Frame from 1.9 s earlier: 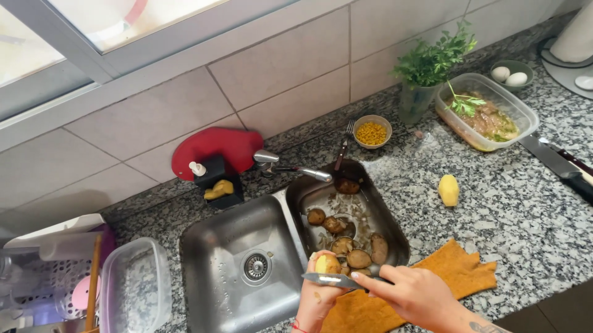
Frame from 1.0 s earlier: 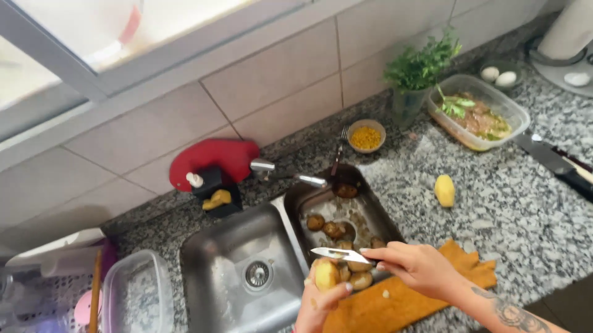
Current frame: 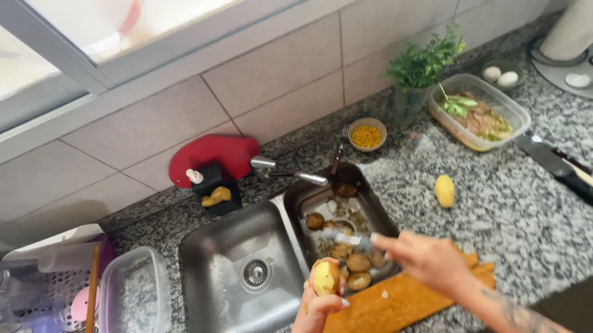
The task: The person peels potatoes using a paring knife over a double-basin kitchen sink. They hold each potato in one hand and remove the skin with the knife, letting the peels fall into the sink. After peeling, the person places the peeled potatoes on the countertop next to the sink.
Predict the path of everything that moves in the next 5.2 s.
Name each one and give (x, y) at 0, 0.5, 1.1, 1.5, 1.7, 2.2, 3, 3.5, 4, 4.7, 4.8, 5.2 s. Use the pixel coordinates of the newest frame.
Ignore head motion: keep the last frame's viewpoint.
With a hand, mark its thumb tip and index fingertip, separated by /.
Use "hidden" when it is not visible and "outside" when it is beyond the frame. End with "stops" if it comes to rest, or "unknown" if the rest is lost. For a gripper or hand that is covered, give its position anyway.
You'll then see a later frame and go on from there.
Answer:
black-handled peeling knife: (358, 241) (358, 241) (337, 260) (332, 262) (346, 266) (357, 246) (355, 252) (362, 246) (336, 272) (357, 243) (350, 273) (349, 281)
round yellow peeled potato: (325, 277) (327, 275) (337, 274) (336, 278) (331, 277) (331, 278) (333, 280) (334, 283) (333, 276) stops
left hand: (343, 306)/(337, 264) (344, 303)/(338, 263) (355, 279)/(338, 262) (356, 286)/(341, 259) (353, 287)/(335, 255) (356, 293)/(342, 266) (353, 301)/(342, 271) (353, 306)/(343, 273) (356, 289)/(336, 256) (347, 297)/(341, 261) stops
right hand: (390, 255)/(375, 241) (384, 254)/(370, 239) (358, 274)/(343, 260) (353, 276)/(337, 262) (372, 277)/(354, 258) (391, 253)/(368, 245) (384, 261)/(366, 250) (385, 255)/(371, 242) (359, 281)/(343, 268) (387, 258)/(374, 241) (378, 283)/(362, 265) (380, 289)/(361, 273)

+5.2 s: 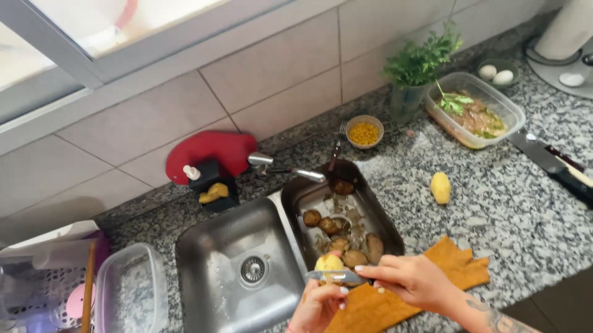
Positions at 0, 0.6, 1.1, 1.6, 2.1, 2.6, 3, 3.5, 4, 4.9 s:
black-handled peeling knife: (346, 277) (351, 255) (335, 260) (341, 280) (357, 247) (354, 247) (351, 268) (346, 275) (355, 244) (366, 243)
left hand: (345, 292)/(340, 255) (348, 303)/(346, 268) (354, 276)/(344, 262) (352, 279)/(334, 260) (350, 285)/(341, 261) (340, 272)/(337, 253) (352, 285)/(336, 271) (348, 287)/(330, 270) (339, 281)/(327, 266) (350, 293)/(338, 272)
right hand: (376, 284)/(358, 269) (380, 261)/(361, 253) (357, 274)/(343, 262) (370, 289)/(355, 274) (383, 259)/(369, 245) (381, 263)/(368, 245) (383, 281)/(366, 264) (375, 281)/(359, 268) (383, 262)/(369, 241) (385, 256)/(373, 242)

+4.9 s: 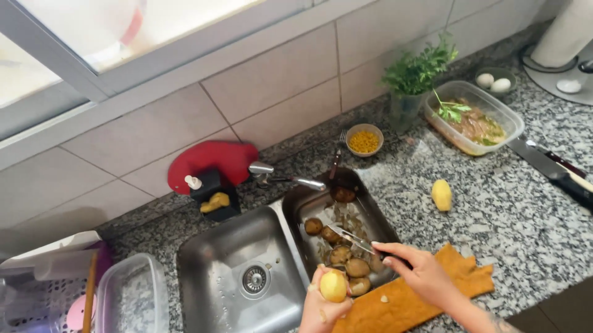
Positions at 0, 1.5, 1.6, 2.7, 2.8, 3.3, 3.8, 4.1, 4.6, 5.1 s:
black-handled peeling knife: (367, 247) (350, 264) (361, 243) (361, 245) (358, 251) (353, 280) (430, 217) (400, 223) (377, 277) (407, 254)
round yellow peeled potato: (334, 286) (327, 276) (328, 279) (331, 286) (330, 283) (339, 281) (427, 232) (425, 212) stops
left hand: (352, 298)/(340, 277) (344, 291)/(339, 274) (344, 292)/(338, 274) (350, 307)/(352, 287) (349, 304)/(350, 283) (328, 270)/(337, 266) (317, 283)/(315, 274) (367, 301)/(353, 290) (369, 300)/(362, 289) (327, 245)/(328, 231)
right hand: (386, 260)/(374, 246) (382, 279)/(364, 260) (386, 268)/(370, 248) (389, 261)/(374, 244) (384, 266)/(370, 249) (334, 296)/(342, 272) (419, 239)/(439, 222) (414, 240)/(417, 225) (388, 286)/(392, 287) (408, 266)/(405, 263)

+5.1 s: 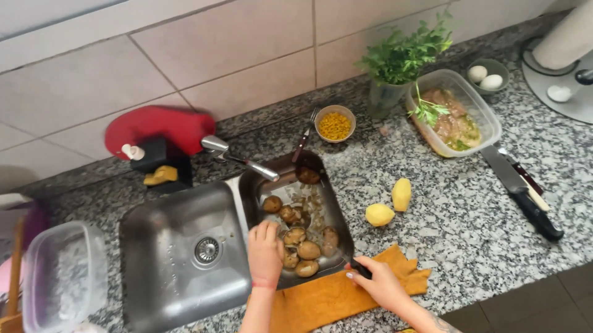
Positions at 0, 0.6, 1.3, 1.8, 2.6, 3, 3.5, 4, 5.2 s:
black-handled peeling knife: (350, 262) (374, 255) (378, 250) (355, 238) (297, 275) (334, 248) (393, 282) (301, 266) (277, 295)
elongated brown potato: (329, 241) (329, 241) (318, 236) (309, 232) (286, 268) (328, 258) stops
oval golden-brown potato: (309, 250) (309, 250) (309, 250) (309, 250) (309, 250) (309, 250) (312, 235) (284, 256) (258, 286)
left hand: (274, 240)/(278, 225) (341, 252)/(336, 230) (298, 199)/(295, 191) (305, 231)/(316, 226) (286, 291)/(290, 274) (293, 270)/(279, 254) (318, 244)/(308, 233) (299, 271)/(286, 245) (273, 304)/(264, 279)
right hand: (348, 274)/(346, 270) (379, 272)/(376, 265) (380, 265)/(378, 259) (367, 252)/(365, 244) (335, 276)/(310, 267) (358, 269)/(345, 247) (407, 299)/(397, 275) (330, 281)/(315, 261) (316, 305)/(292, 288)

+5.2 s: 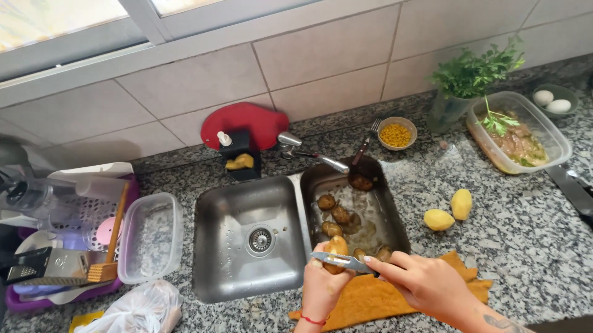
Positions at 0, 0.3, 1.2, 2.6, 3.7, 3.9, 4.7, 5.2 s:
black-handled peeling knife: (353, 264) (357, 252) (374, 226) (369, 229) (379, 224) (374, 232) stops
oval golden-brown potato: (335, 253) (337, 257) (330, 267) (333, 261) (338, 259) (339, 260) stops
left hand: (352, 267)/(341, 248) (349, 273)/(341, 256) (344, 283)/(338, 266) (344, 277)/(338, 266) (353, 273)/(347, 260) (356, 273)/(350, 247) (357, 271)/(348, 260) (358, 274)/(350, 259)
right hand: (389, 277)/(368, 258) (390, 262)/(372, 247) (401, 241)/(389, 225) (395, 241)/(381, 226) (403, 237)/(390, 224) (398, 241)/(384, 230) (405, 246)/(393, 231) (403, 245)/(390, 229)

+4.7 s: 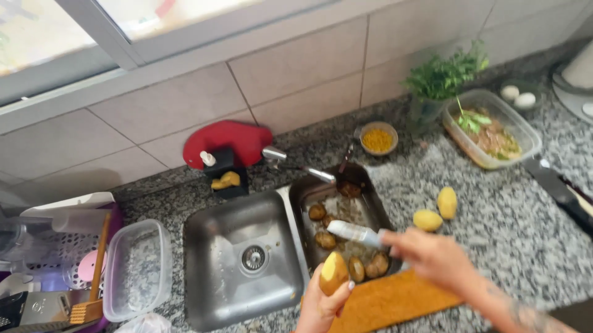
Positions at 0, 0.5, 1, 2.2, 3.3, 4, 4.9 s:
black-handled peeling knife: (368, 237) (367, 238) (348, 270) (349, 263) (367, 236) (352, 257) (348, 267)
left hand: (353, 283)/(343, 272) (354, 286)/(345, 270) (359, 279)/(340, 264) (348, 280)/(333, 257) (344, 286)/(330, 275) (353, 277)/(337, 260) (350, 282)/(339, 257)
right hand: (398, 253)/(384, 239) (395, 251)/(381, 237) (386, 280)/(363, 263) (383, 271)/(363, 257) (393, 248)/(379, 233) (384, 269)/(367, 252) (381, 277)/(362, 262)

